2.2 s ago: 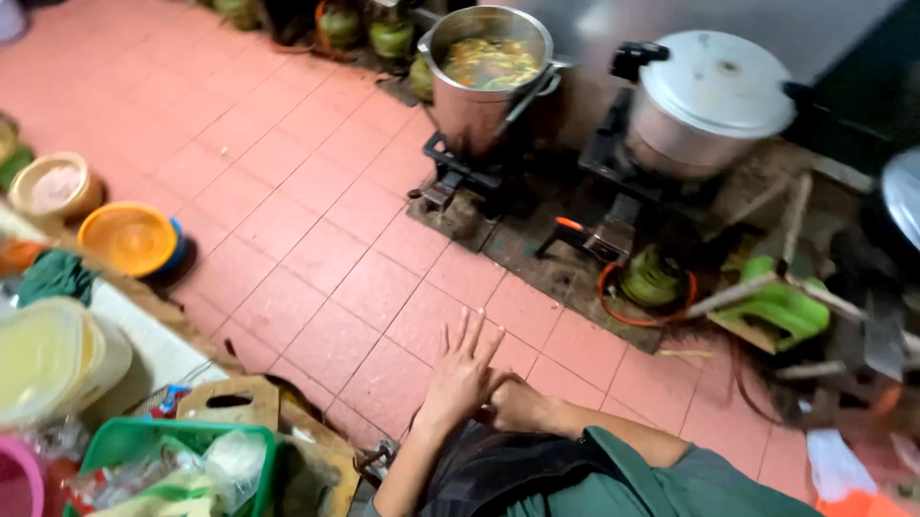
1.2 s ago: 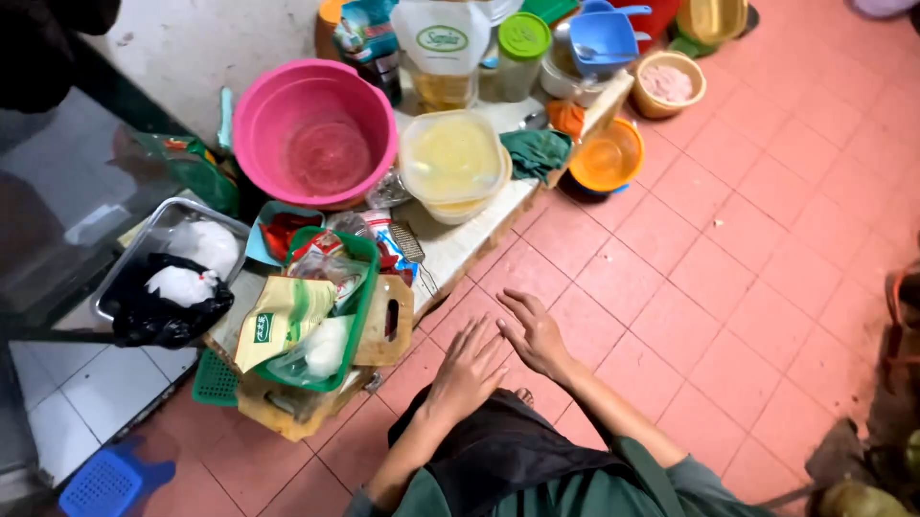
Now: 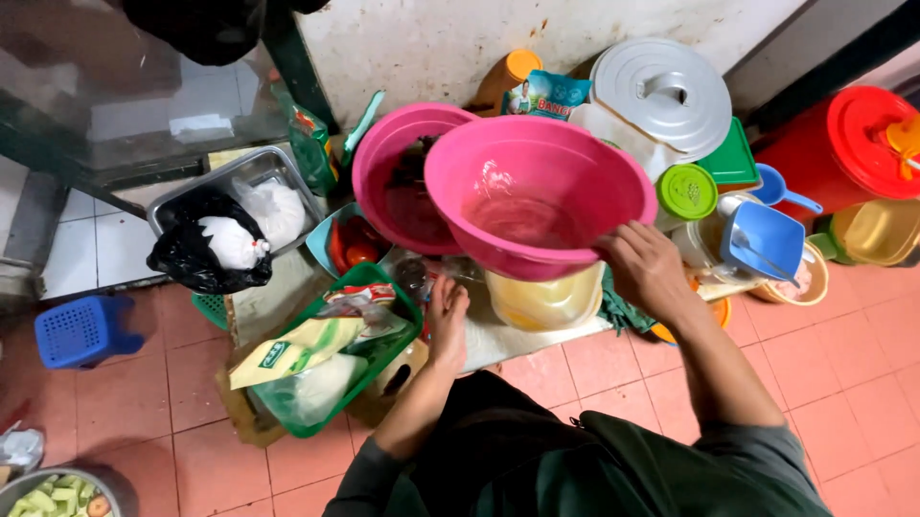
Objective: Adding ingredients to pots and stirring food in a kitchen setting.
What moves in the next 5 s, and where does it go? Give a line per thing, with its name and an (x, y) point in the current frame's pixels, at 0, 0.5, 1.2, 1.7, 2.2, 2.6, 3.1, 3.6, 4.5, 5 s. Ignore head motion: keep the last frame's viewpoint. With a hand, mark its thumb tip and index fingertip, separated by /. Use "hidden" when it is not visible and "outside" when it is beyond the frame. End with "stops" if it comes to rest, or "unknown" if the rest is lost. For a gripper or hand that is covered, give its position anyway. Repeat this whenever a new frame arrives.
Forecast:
empty pink plastic basin: (539, 195) (650, 231) (674, 246) (661, 278) hidden hidden hidden hidden hidden hidden
pink plastic basin with herbs: (395, 175) (419, 174) (447, 138) (520, 168) (578, 248) (577, 257) (803, 443) outside outside outside
bunch of herb leaves and lemongrass: (411, 164) (433, 169) (480, 145) (562, 177) (609, 256) (613, 262) (834, 478) outside outside outside
left hand: (466, 293)/(450, 273) (415, 235)/(395, 234) (375, 184)/(380, 187) (416, 217)/(421, 206) (472, 256)/(456, 264) (478, 276)/(467, 253) (667, 387)/(668, 363) (785, 493)/(783, 484) outside unknown
right hand: (605, 255)/(598, 246) (695, 311)/(689, 302) (712, 335)/(699, 317) (632, 325)/(627, 312) (677, 282)/(667, 262) (644, 309)/(654, 278) outside/(816, 515) outside outside outside

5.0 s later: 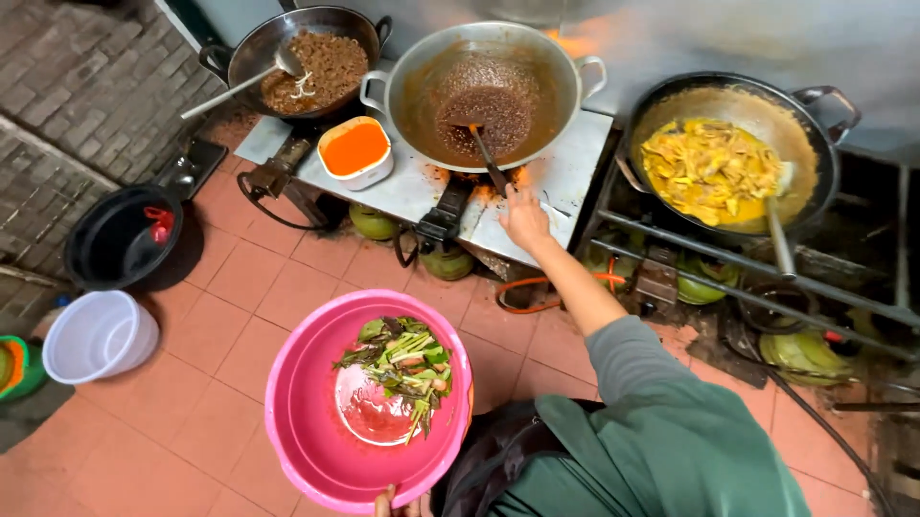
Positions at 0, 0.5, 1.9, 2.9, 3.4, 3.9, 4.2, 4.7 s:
pink plastic basin with herbs: (377, 399) (273, 257) (305, 128) (295, 120) (305, 130) (304, 136) (300, 134) (317, 134)
metal spatula with dark handle: (487, 158) (442, 95) (493, 114) (446, 115) (484, 104) (471, 139) (458, 105) (461, 136)
bunch of herb leaves and lemongrass: (418, 373) (317, 239) (351, 131) (341, 124) (349, 134) stops
right hand: (500, 223)/(507, 189) (463, 154)/(474, 145) (533, 187)/(534, 168) (492, 181)/(496, 161) (508, 176)/(509, 151) (505, 202)/(504, 180) (464, 170)/(477, 148) (484, 197)/(497, 175)

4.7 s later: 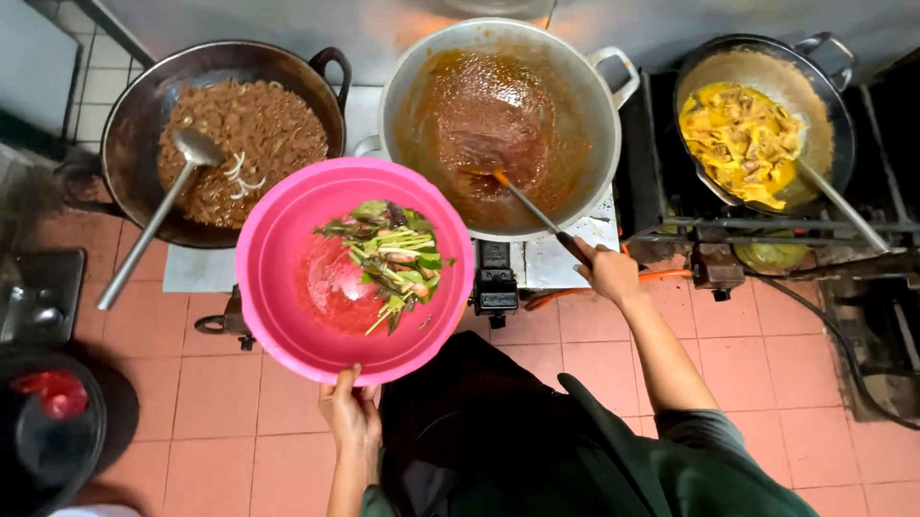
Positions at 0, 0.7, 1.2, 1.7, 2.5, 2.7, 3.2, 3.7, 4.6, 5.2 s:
pink plastic basin with herbs: (355, 270) (388, 289) (389, 280) (397, 280) (399, 280) (400, 281) (394, 287) (405, 280) (412, 278) (410, 287)
bunch of herb leaves and lemongrass: (391, 256) (410, 280) (415, 281) (419, 275) (423, 293) (427, 290) (428, 290) (424, 287) (416, 306) (420, 296)
left hand: (354, 367)/(344, 361) (381, 379)/(372, 369) (380, 370)/(372, 365) (386, 370)/(378, 361) (386, 366)/(379, 358) (386, 366)/(378, 359) (376, 373)/(369, 365) (386, 367)/(380, 360) (393, 369)/(386, 360) (392, 377)/(385, 371)
right hand: (575, 265)/(576, 234) (412, 292)/(404, 281) (433, 243)/(424, 232) (445, 199)/(437, 191) (417, 264)/(414, 256) (428, 263)/(425, 254) (523, 142)/(529, 121) (430, 288)/(430, 274) (432, 288)/(412, 255) (464, 265)/(454, 246)

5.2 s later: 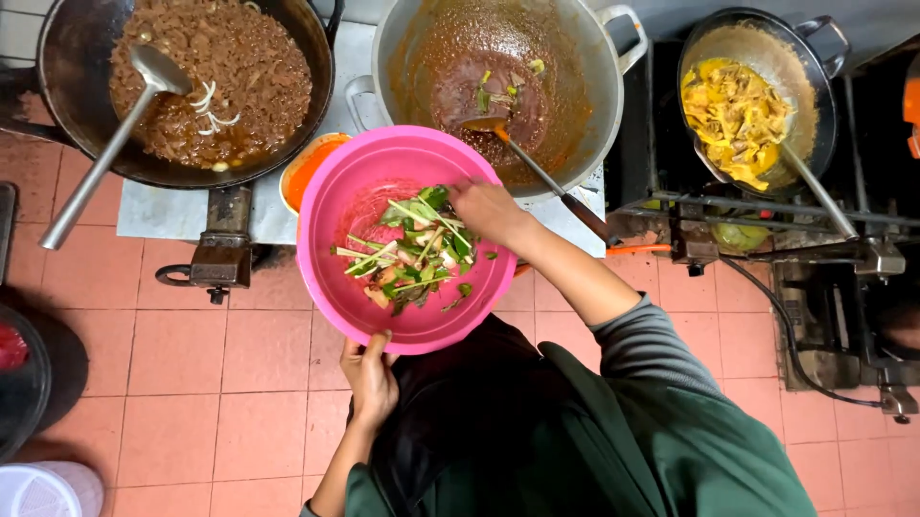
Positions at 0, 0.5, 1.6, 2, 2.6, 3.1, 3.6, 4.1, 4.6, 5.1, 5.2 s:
pink plastic basin with herbs: (407, 240) (411, 239) (411, 242) (406, 245) (384, 247) (404, 238) stops
bunch of herb leaves and lemongrass: (417, 250) (415, 249) (422, 265) (432, 256) (416, 257) (420, 261) (423, 261) (421, 259) (426, 240) (429, 232) (427, 228)
left hand: (385, 332)/(378, 325) (386, 331)/(381, 326) (386, 333)/(381, 322) (381, 331)/(375, 324) (366, 338)/(360, 332) (383, 329)/(377, 323) (382, 335)/(374, 329) (383, 334)/(376, 326) (390, 337)/(381, 324) (384, 332)/(377, 323) (382, 332)/(375, 323)
right hand: (463, 221)/(454, 201) (456, 277)/(445, 275) (431, 253)/(411, 240) (427, 231)/(411, 207) (522, 64)/(531, 31) (423, 257)/(413, 239) (445, 238)/(446, 232) (434, 221)/(424, 214) (398, 279)/(393, 262) (397, 272)/(381, 260) (397, 274)/(382, 263)

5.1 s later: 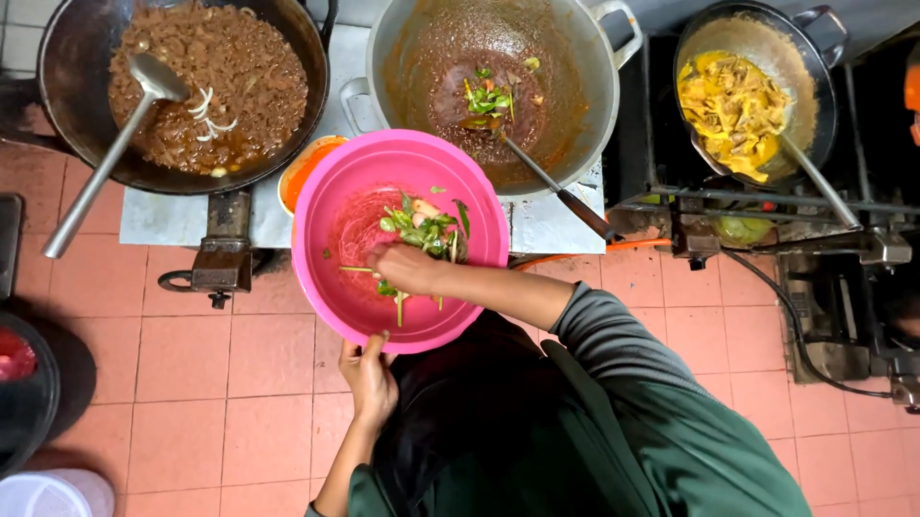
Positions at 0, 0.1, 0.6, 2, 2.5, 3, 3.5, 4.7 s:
bunch of herb leaves and lemongrass: (425, 233) (423, 229) (421, 245) (415, 254) (417, 241) (414, 247) (420, 232) (420, 254)
right hand: (396, 274)/(380, 263) (396, 276)/(381, 265) (491, 109)/(481, 83) (435, 258)/(440, 254) (411, 289)/(425, 273) (476, 131)/(487, 103) (406, 302)/(388, 281) (425, 221)/(417, 218)

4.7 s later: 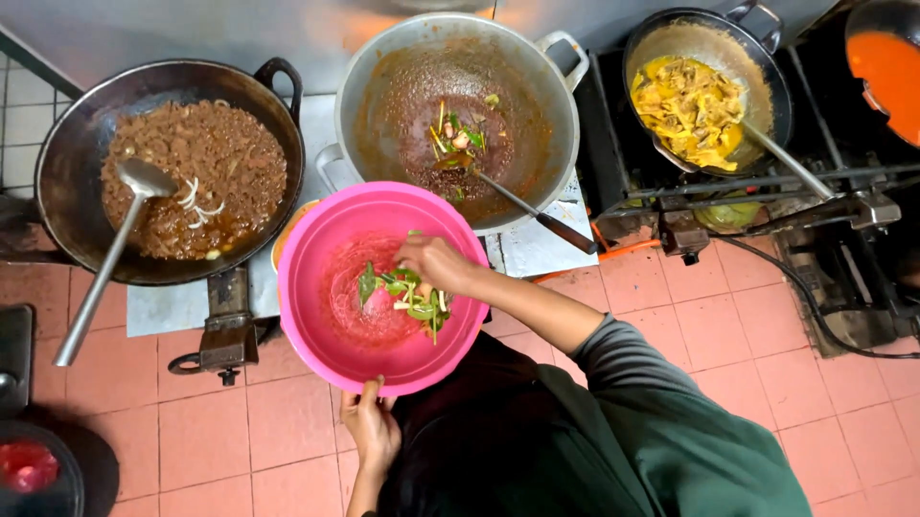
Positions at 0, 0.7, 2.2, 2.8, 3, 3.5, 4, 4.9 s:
pink plastic basin with herbs: (384, 289) (367, 281) (272, 286) (276, 282) (289, 272) (297, 262) (280, 275) (271, 293)
metal spatula with dark handle: (507, 194) (507, 194) (435, 166) (491, 163) (504, 121) (541, 170) (566, 100) (593, 120)
bunch of herb leaves and lemongrass: (411, 294) (405, 275) (327, 277) (335, 269) (348, 259) (356, 248) (340, 254) (331, 263)
left hand: (378, 376)/(368, 371) (366, 370)/(357, 364) (275, 382)/(262, 368) (289, 376)/(268, 353) (305, 368)/(283, 343) (323, 352)/(301, 331) (316, 364)/(291, 348) (329, 376)/(294, 364)
right hand: (411, 262)/(403, 261) (485, 111)/(485, 101) (472, 216)/(475, 190) (532, 207)/(529, 183) (538, 170)/(535, 148) (576, 216)/(571, 197) (619, 126)/(624, 124) (637, 97)/(630, 98)

